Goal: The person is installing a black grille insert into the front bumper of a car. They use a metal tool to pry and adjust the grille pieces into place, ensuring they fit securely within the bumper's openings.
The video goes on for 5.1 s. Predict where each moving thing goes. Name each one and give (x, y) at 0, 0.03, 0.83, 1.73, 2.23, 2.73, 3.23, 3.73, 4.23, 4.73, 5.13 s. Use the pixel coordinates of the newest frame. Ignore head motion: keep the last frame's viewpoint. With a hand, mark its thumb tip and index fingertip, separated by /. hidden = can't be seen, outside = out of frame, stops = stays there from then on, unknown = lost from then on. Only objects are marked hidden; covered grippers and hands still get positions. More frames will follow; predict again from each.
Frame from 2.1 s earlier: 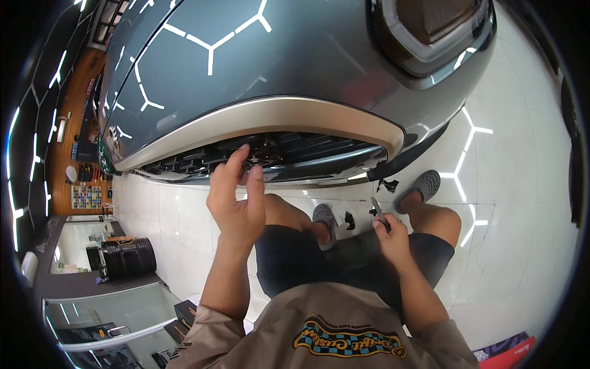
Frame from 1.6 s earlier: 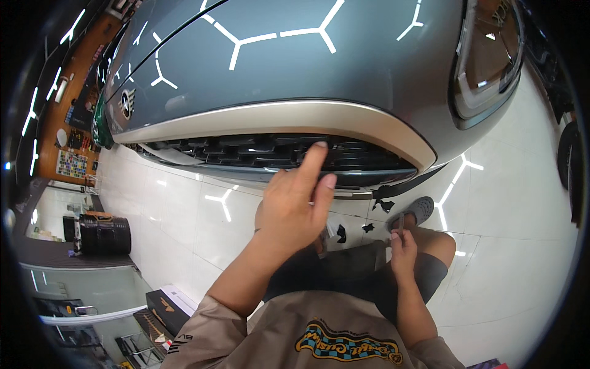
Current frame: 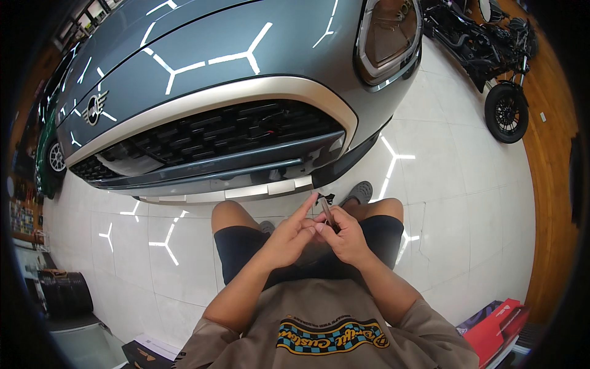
metal utility knife: (328, 215) (327, 215) (339, 220) (339, 197) (340, 198) (342, 202) (348, 206) (349, 216) (349, 207) (359, 211) (347, 207)
left hand: (314, 230)/(314, 195) (313, 231)/(313, 196) (275, 203)/(278, 195) (262, 150)/(269, 125) (261, 130)/(253, 132) (260, 124)/(253, 138) (260, 122)/(254, 135) (263, 121)/(259, 131) (283, 151)/(279, 145) (280, 152)/(277, 131) (276, 161)/(272, 145)
right hand: (319, 226)/(317, 219) (319, 226)/(317, 219) (334, 229)/(334, 227) (327, 203)/(325, 202) (328, 207)/(325, 206) (332, 208)/(329, 207) (338, 212)/(335, 211) (337, 224)/(334, 223) (336, 217)/(334, 212) (347, 220)/(344, 215) (335, 219)/(333, 214)

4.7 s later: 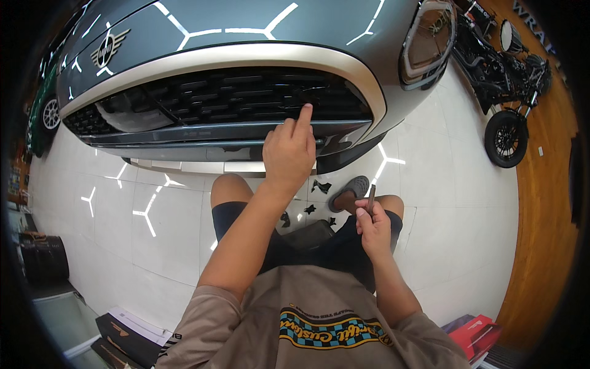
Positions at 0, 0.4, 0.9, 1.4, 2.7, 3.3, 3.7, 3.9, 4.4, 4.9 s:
metal utility knife: (371, 201) (361, 195) (359, 186) (378, 167) (385, 139) (383, 186) (363, 196) (367, 200) (357, 197) (347, 189)
left hand: (306, 128)/(308, 105) (300, 137)/(299, 119) (318, 167)/(322, 154) (297, 106)/(301, 88) (291, 171)/(293, 157) (299, 129)/(302, 104) (281, 130)/(282, 107) (291, 131)/(291, 106) (287, 135)/(288, 105) (291, 134)/(294, 105)
right hand: (358, 209)/(354, 203) (348, 206)/(345, 201) (342, 194)/(341, 194) (374, 188)/(372, 163) (385, 158)/(382, 141) (382, 201)/(381, 185) (366, 210)/(364, 197) (368, 213)/(367, 201) (360, 212)/(357, 199) (350, 206)/(347, 190)

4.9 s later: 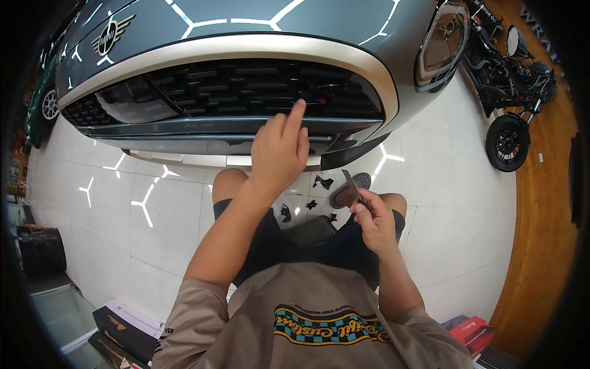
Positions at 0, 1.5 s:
metal utility knife: (354, 189) (350, 267)
left hand: (301, 131)/(306, 102) (293, 221)/(296, 216)
right hand: (357, 206)/(354, 190) (351, 271)/(352, 266)

